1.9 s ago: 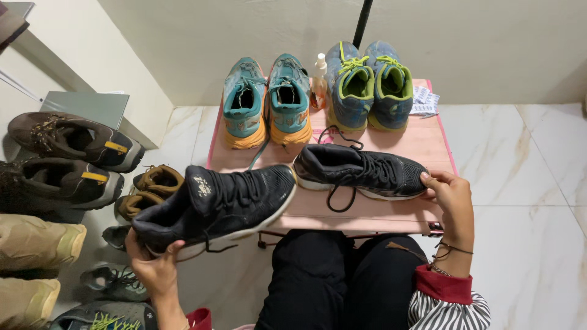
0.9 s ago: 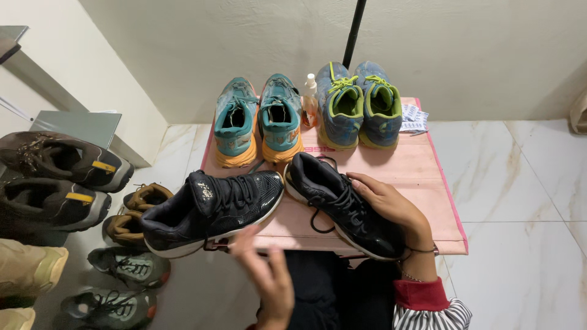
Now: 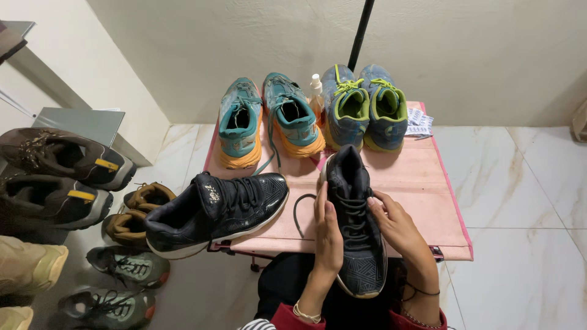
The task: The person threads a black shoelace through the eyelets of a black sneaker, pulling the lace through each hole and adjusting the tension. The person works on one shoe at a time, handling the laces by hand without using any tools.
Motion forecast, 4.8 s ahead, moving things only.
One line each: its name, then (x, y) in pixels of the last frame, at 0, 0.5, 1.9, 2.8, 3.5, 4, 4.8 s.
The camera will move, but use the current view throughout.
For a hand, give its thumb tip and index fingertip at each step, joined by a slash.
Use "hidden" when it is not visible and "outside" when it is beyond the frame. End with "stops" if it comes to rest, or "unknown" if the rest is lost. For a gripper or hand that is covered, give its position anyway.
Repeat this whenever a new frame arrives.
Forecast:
black shoelace: (354, 218) (348, 215) (349, 214) (349, 212) (353, 205) stops
left hand: (327, 205)/(324, 183) (322, 160)/(330, 152) (314, 167)/(320, 156) (342, 204)/(339, 190) (361, 218)/(366, 215) (344, 212)/(349, 206) (341, 170)/(338, 168)
right hand: (370, 202)/(367, 193) (363, 190)/(365, 187) (360, 188)/(361, 175) (365, 202)/(371, 203) (396, 187)/(387, 191) (364, 196)/(363, 199) (364, 195)/(365, 190)

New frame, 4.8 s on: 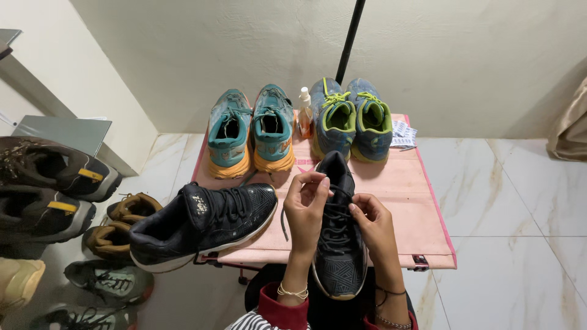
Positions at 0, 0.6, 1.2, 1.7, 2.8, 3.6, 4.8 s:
black sneaker: (338, 224) (337, 220) (334, 219) (331, 220) stops
left hand: (327, 179)/(323, 177) (334, 208)/(309, 186) (332, 207)/(313, 188) (328, 206)/(310, 186) (305, 205)/(314, 204) (288, 208)/(312, 201) (300, 206)/(312, 199)

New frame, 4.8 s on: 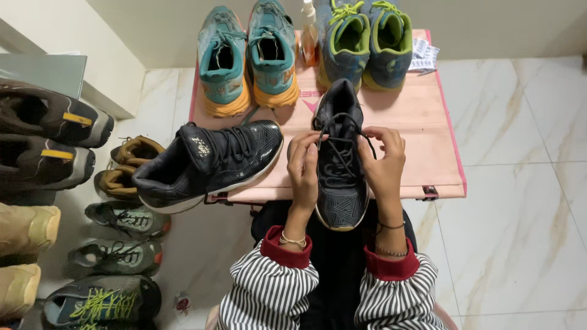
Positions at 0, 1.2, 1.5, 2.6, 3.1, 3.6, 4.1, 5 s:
left hand: (312, 144)/(324, 136) (318, 148)/(319, 133) (325, 150)/(317, 133) (333, 151)/(320, 132) (330, 149)/(318, 133) (332, 147)/(322, 125) (318, 136)/(315, 117) (322, 144)/(321, 125)
right hand: (359, 139)/(363, 131) (366, 146)/(363, 133) (369, 149)/(365, 136) (365, 145)/(365, 135) (378, 140)/(375, 125) (345, 150)/(348, 150) (336, 151)/(357, 163) (331, 153)/(338, 152)

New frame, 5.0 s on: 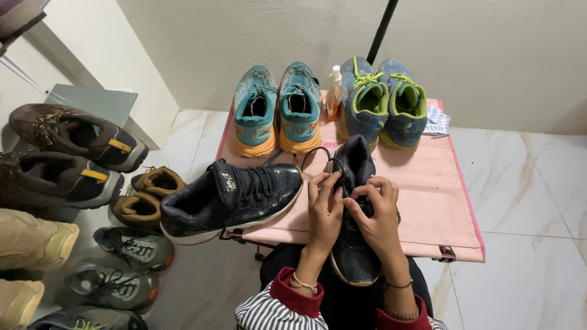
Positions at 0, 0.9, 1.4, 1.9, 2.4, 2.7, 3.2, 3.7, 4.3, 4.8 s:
black shoelace: (346, 197) (350, 198) (350, 197) (350, 199) (348, 198) (353, 207) (342, 200) (350, 210) stops
right hand: (347, 198)/(353, 198) (353, 205)/(356, 208) (354, 202)/(356, 206) (356, 202)/(358, 210) (351, 199)/(352, 204) (357, 212)/(362, 219) (342, 200)/(352, 198) (355, 220)/(355, 224) (341, 214)/(351, 210) (350, 217)/(353, 217)

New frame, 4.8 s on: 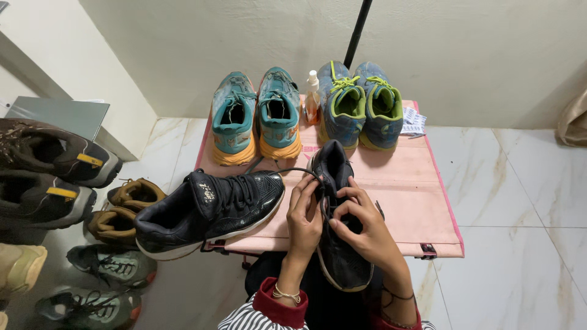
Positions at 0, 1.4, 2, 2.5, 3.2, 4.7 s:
black shoelace: (329, 210) (330, 213) (335, 215) (328, 214) (329, 220) (309, 217)
left hand: (324, 197)/(320, 180) (324, 198)/(320, 178) (324, 198)/(322, 178) (319, 199)/(319, 178) (318, 198)/(318, 177) (286, 201)/(281, 199)
right hand: (332, 221)/(335, 221) (333, 225)/(336, 213) (340, 226)/(346, 225) (329, 226)/(334, 225) (330, 244)/(337, 246) (333, 208)/(336, 206)

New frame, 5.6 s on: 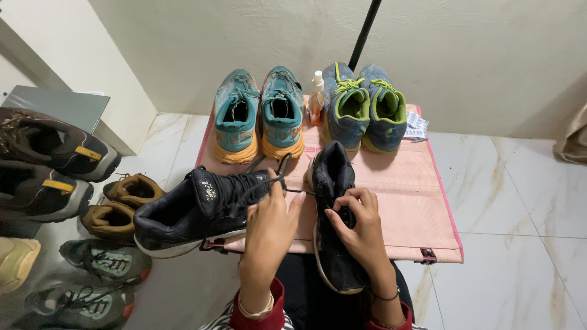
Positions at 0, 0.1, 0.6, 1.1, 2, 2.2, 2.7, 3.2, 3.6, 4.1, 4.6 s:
black shoelace: (305, 192) (306, 193) (331, 202) (336, 209) (332, 206) (335, 210) (329, 208) (336, 210) (331, 210) (334, 214) (323, 201)
left hand: (302, 195)/(270, 170) (306, 201)/(301, 195) (339, 226)/(307, 189) (339, 225)/(319, 195) (340, 227)/(318, 194) (340, 228)/(318, 196) (340, 225)/(319, 194) (338, 231)/(313, 194) (339, 221)/(310, 191) (339, 228)/(314, 194) (332, 214)/(306, 182)
right hand: (328, 211)/(335, 210) (330, 211)/(336, 210) (341, 211)/(344, 218) (339, 216)/(355, 227) (331, 214)/(339, 211) (340, 218)/(339, 215) (329, 218)/(337, 212) (353, 224)/(355, 229) (333, 219)/(337, 216) (340, 223)/(342, 219) (321, 208)/(330, 214)

